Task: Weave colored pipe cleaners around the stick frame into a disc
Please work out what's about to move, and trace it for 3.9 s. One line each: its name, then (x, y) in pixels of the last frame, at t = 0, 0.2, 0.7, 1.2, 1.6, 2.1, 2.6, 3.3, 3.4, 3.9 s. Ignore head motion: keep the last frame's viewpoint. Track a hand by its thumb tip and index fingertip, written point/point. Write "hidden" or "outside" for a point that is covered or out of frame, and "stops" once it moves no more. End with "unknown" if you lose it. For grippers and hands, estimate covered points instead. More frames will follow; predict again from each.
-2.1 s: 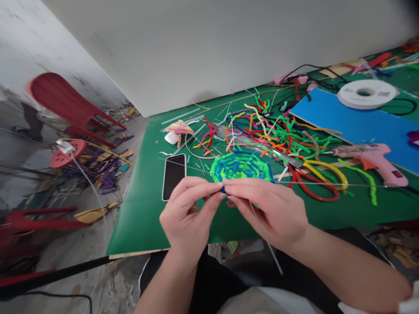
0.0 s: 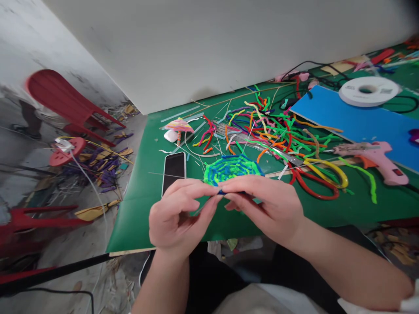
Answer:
green and blue woven disc on stick frame: (233, 172) (233, 172) (226, 176) (225, 181) (224, 182) (223, 185) (223, 187) (230, 187) (231, 188) (220, 173)
left hand: (221, 195)/(198, 210) (225, 196)/(205, 210) (214, 194)/(198, 203) (217, 190)/(194, 164) (219, 188)/(194, 159) (219, 190)/(197, 180) (217, 186)/(197, 166) (221, 181)/(201, 155) (223, 182)/(203, 156) (201, 171)/(190, 155)
right hand: (233, 197)/(222, 192) (234, 195)/(223, 189) (229, 195)/(224, 184) (232, 183)/(226, 174) (231, 182)/(228, 177) (230, 186)/(228, 181) (231, 181)/(226, 179) (238, 173)/(234, 178) (239, 173)/(236, 180) (264, 148)/(255, 149)

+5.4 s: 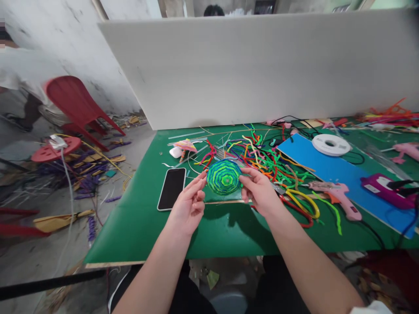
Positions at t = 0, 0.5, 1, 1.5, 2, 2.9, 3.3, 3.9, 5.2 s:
green and blue woven disc on stick frame: (224, 177) (225, 178) (223, 179) (223, 178) (223, 180) (228, 197) (193, 170) (193, 172) (177, 171)
red pipe cleaner: hidden hidden hidden hidden hidden hidden (252, 152) (263, 137) (247, 138)
left hand: (202, 182)/(204, 174) (210, 183)/(207, 185) (210, 184)/(205, 187) (208, 184)/(203, 186) (207, 186)/(204, 187) (220, 200)/(221, 201) (184, 173)/(184, 174) (183, 174)/(184, 174) (164, 174)/(165, 171)
right hand: (239, 177)/(239, 172) (239, 177)/(240, 171) (238, 178)/(238, 173) (240, 178)/(240, 173) (240, 179)/(239, 174) (249, 178)/(239, 171) (253, 157)/(247, 157) (261, 139)/(262, 139) (250, 138)/(247, 138)

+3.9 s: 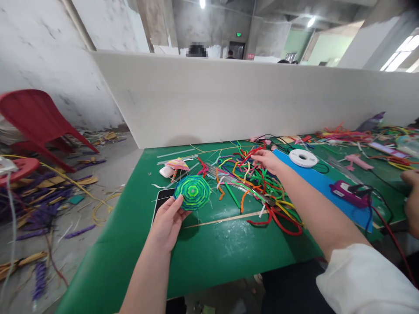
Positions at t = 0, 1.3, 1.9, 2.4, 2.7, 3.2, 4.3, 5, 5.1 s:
green and blue woven disc on stick frame: (192, 193) (177, 194) (175, 191) (179, 191) (181, 191) (185, 192) (193, 198) stops
blue pipe cleaner: hidden hidden hidden (236, 145) (258, 136) (255, 185) hidden hidden hidden
red pipe cleaner: (251, 154) (236, 155) hidden hidden hidden hidden hidden hidden hidden
left hand: (183, 196)/(184, 195) (163, 198)/(164, 194) (160, 197)/(163, 190) (166, 195)/(169, 190) (168, 195)/(171, 188) (173, 196)/(176, 188) (180, 195)/(185, 189) (185, 196)/(189, 190) (184, 195)/(189, 190)
right hand: (250, 156)/(250, 156) (239, 155)/(236, 155) (229, 167)/(231, 168) (235, 155)/(237, 154) (258, 140)/(253, 143) (254, 189)/(252, 189) unknown

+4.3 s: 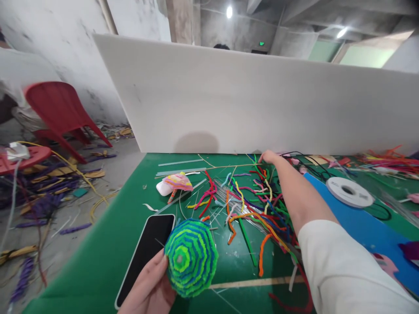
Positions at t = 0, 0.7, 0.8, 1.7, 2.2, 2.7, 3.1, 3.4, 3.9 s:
green and blue woven disc on stick frame: (191, 257) (194, 257) (195, 257) (198, 253) (186, 243) (194, 243) (196, 243) (197, 245) (199, 250)
blue pipe cleaner: hidden hidden hidden hidden (285, 224) (305, 217) (279, 233) (308, 206) (257, 218)
left hand: (170, 252)/(180, 234) (177, 252)/(186, 237) (177, 252)/(187, 237) (180, 256)/(186, 248) (167, 250)/(169, 246) (174, 251)/(180, 244) (177, 249)/(185, 239) (178, 252)/(184, 244) (179, 255)/(186, 249)

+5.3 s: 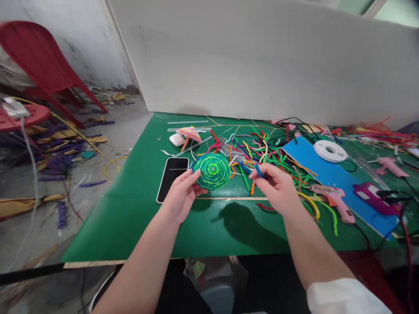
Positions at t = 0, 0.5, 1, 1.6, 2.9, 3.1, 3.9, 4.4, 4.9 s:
green and blue woven disc on stick frame: (212, 171) (229, 179) (240, 195) (232, 212) (226, 212) (226, 210) stops
blue pipe cleaner: (258, 170) (253, 199) (276, 174) (253, 178) (229, 188) (226, 186) (230, 187) stops
left hand: (202, 172)/(203, 174) (214, 179)/(221, 183) (155, 166)/(169, 164) (229, 196)/(232, 189) (225, 191)/(220, 190) (225, 190)/(220, 187) (226, 190)/(222, 189) (224, 185)/(222, 185) (227, 189)/(225, 185)
right hand: (255, 178)/(251, 177) (251, 190)/(241, 181) (259, 185)/(256, 186) (249, 186)/(237, 181) (237, 191)/(226, 188) (237, 190)/(227, 186) (234, 190)/(230, 188) stops

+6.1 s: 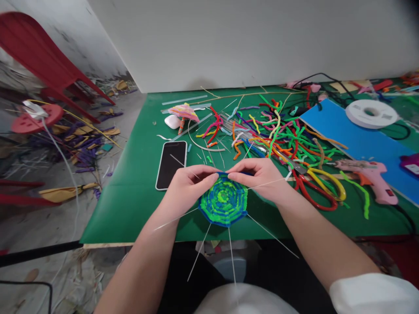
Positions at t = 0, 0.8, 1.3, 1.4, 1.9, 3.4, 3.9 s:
blue pipe cleaner: (224, 174) (223, 173) (225, 175) (225, 175) (227, 176) (234, 173) (237, 173)
right hand: (229, 177)/(227, 177) (234, 174)/(227, 173) (234, 179)/(230, 177) (233, 181)/(231, 178) (233, 179)/(233, 178) (249, 174)/(249, 179) (257, 173)/(258, 177)

